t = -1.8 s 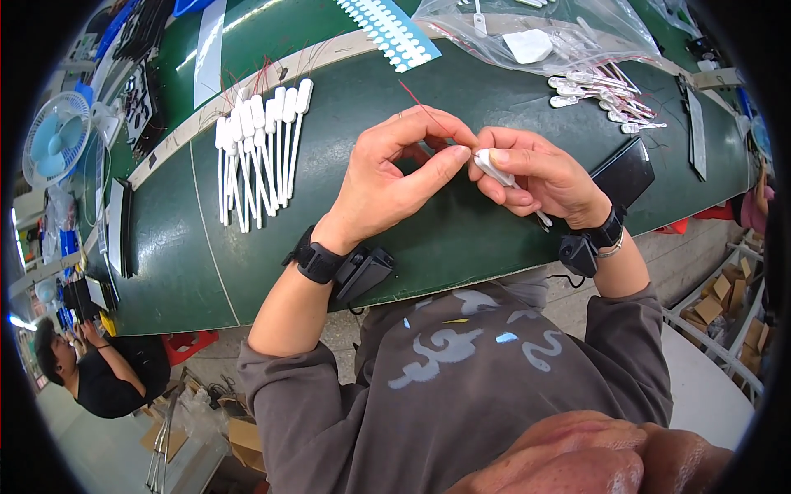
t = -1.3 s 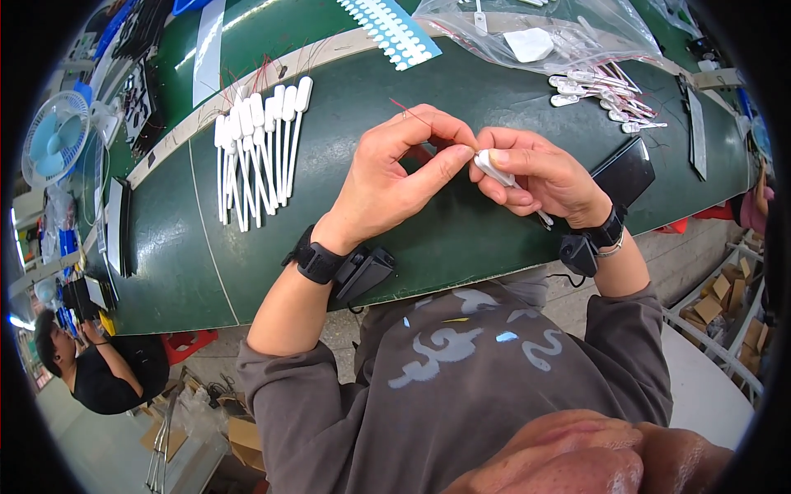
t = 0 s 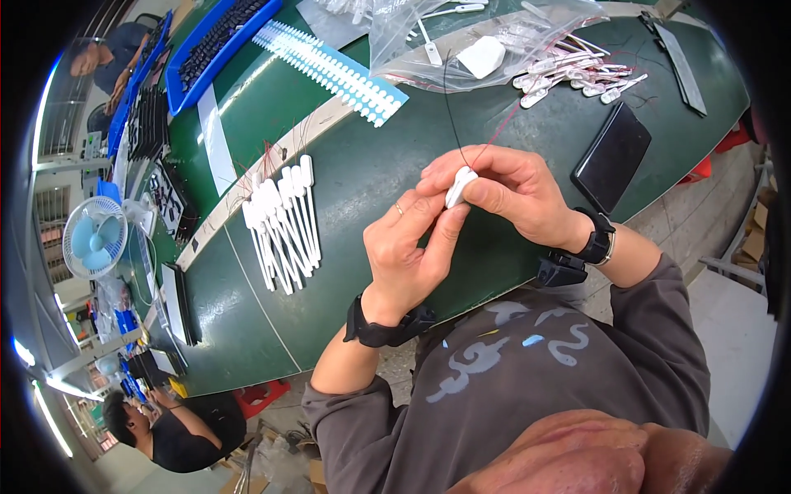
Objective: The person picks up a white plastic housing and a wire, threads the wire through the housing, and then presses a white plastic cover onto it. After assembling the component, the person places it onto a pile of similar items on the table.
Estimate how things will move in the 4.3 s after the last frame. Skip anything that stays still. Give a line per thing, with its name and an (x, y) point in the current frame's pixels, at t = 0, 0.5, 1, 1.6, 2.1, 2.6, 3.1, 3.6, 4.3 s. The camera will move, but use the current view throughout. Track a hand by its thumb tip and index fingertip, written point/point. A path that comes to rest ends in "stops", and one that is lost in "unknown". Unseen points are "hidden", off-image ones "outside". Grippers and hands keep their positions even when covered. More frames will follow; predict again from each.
white plastic housing with cover and wires: (456, 193) (458, 192) (459, 210) (461, 198) (457, 203) (456, 208) (456, 219) (456, 221) (455, 176)
left hand: (459, 207)/(452, 194) (459, 210)/(455, 197) (420, 192)/(419, 175) (428, 188)/(424, 182) (426, 193)/(440, 199) (427, 196)/(437, 209) (423, 198)/(436, 219) (429, 199)/(437, 219) (436, 181)/(433, 164)
right hand: (468, 186)/(443, 185) (464, 182)/(445, 185) (449, 226)/(443, 210) (454, 208)/(445, 192) (454, 195)/(447, 205) (453, 204)/(448, 206) (455, 221)/(452, 212) (458, 223)/(454, 213) (457, 185)/(448, 169)

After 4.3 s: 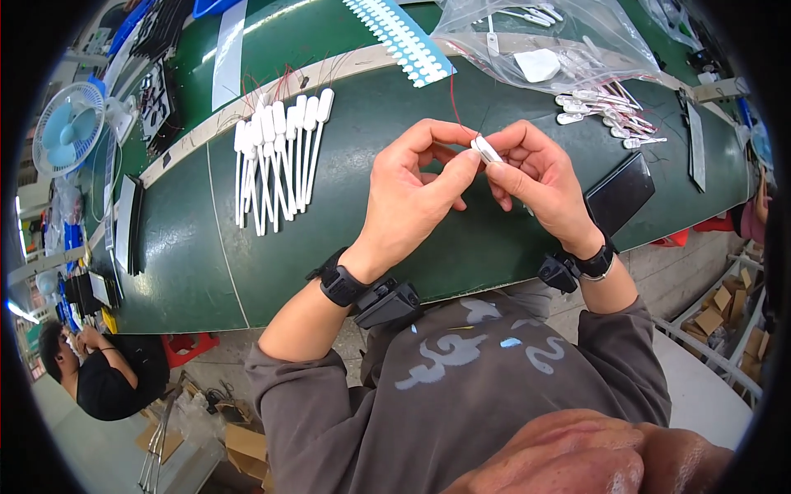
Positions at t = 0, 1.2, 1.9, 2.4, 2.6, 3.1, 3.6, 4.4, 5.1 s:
white plastic housing with cover and wires: (493, 158) (487, 173) (486, 167) (487, 172) (487, 170) (494, 194) (484, 194) (499, 169) (496, 171)
left hand: (476, 155)/(475, 139) (460, 162)/(464, 157) (457, 143)/(467, 150) (466, 150)/(466, 157) (466, 149)/(467, 154) (448, 143)/(465, 152) (437, 137)/(452, 165) (430, 137)/(457, 126) (471, 163)/(473, 150)
right hand: (492, 167)/(485, 149) (484, 184)/(478, 164) (489, 176)/(478, 160) (490, 180)/(478, 162) (495, 173)/(481, 163) (495, 170)/(475, 177) (494, 183)/(471, 191) (499, 168)/(473, 161) (495, 170)/(472, 164)

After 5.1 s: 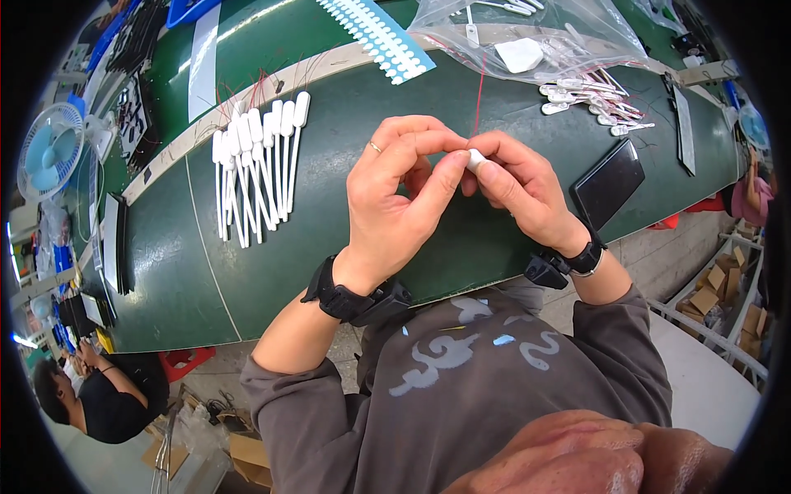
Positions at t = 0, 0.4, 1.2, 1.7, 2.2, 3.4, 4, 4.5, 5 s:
white plastic housing with cover and wires: (482, 167) (477, 173) (477, 167) (478, 168) (481, 154) (425, 108) (418, 105) (408, 115) (404, 124)
left hand: (455, 160)/(456, 147) (451, 158)/(451, 152) (446, 161)/(446, 153) (449, 157)/(445, 153) (467, 174)/(461, 175) (451, 148)/(416, 104) (445, 138)/(441, 117) (445, 145)/(442, 129) (439, 148)/(439, 134)
right hand: (481, 166)/(456, 161) (480, 163)/(456, 167) (477, 166)/(457, 163) (479, 171)/(461, 161) (503, 111)/(478, 109) (480, 127)/(463, 115) (478, 130)/(460, 116) (460, 152)/(449, 137) (459, 157)/(452, 144)

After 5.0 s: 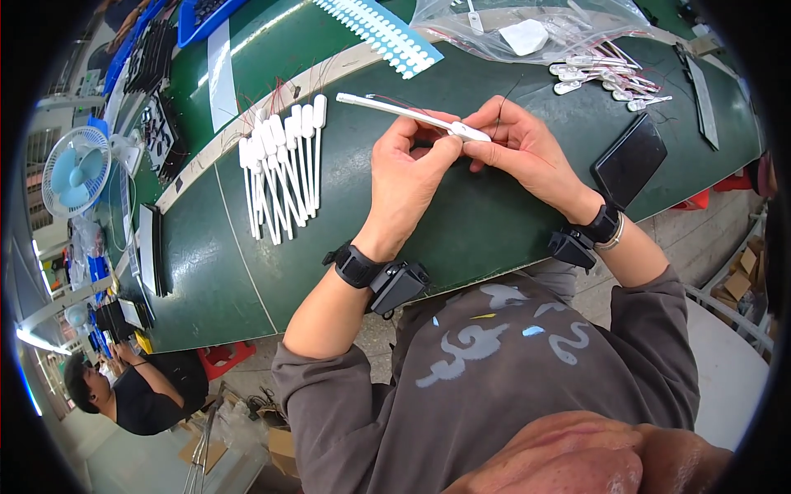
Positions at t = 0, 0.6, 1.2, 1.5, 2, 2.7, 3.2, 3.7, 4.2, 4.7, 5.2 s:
white plastic housing with cover and wires: (418, 116) (417, 122) (444, 117) (443, 120) (438, 125) (431, 122) (449, 117) (454, 115) (448, 132) (446, 126) (456, 110)
left hand: (454, 136)/(454, 123) (443, 137)/(450, 133) (454, 134)/(458, 129) (458, 139)/(458, 131) (459, 147)/(457, 139) (461, 148)/(463, 135) (440, 119)/(442, 104) (379, 95)/(389, 87) (384, 94)/(401, 96) (388, 114)/(401, 112) (395, 111)/(400, 97)
right hand: (474, 143)/(467, 131) (476, 141)/(467, 139) (482, 140)/(463, 156) (482, 145)/(461, 163) (474, 152)/(461, 164) (482, 146)/(466, 158) (482, 140)/(475, 139) (488, 129)/(486, 127) (485, 138)/(484, 131) (487, 135)/(485, 126) (489, 127)/(489, 119)

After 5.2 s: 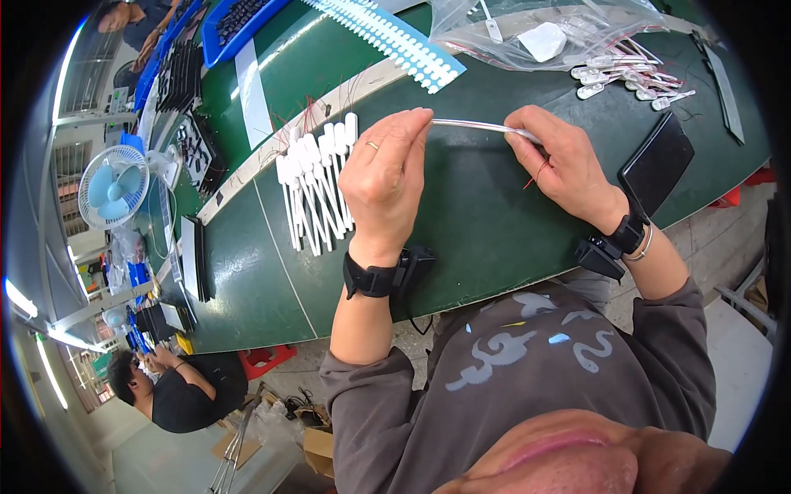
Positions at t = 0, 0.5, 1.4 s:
left hand: (422, 129)/(425, 116) (423, 124)/(418, 119) (417, 120)/(397, 101)
right hand: (515, 139)/(515, 131) (515, 141)/(515, 133) (510, 151)/(510, 147)

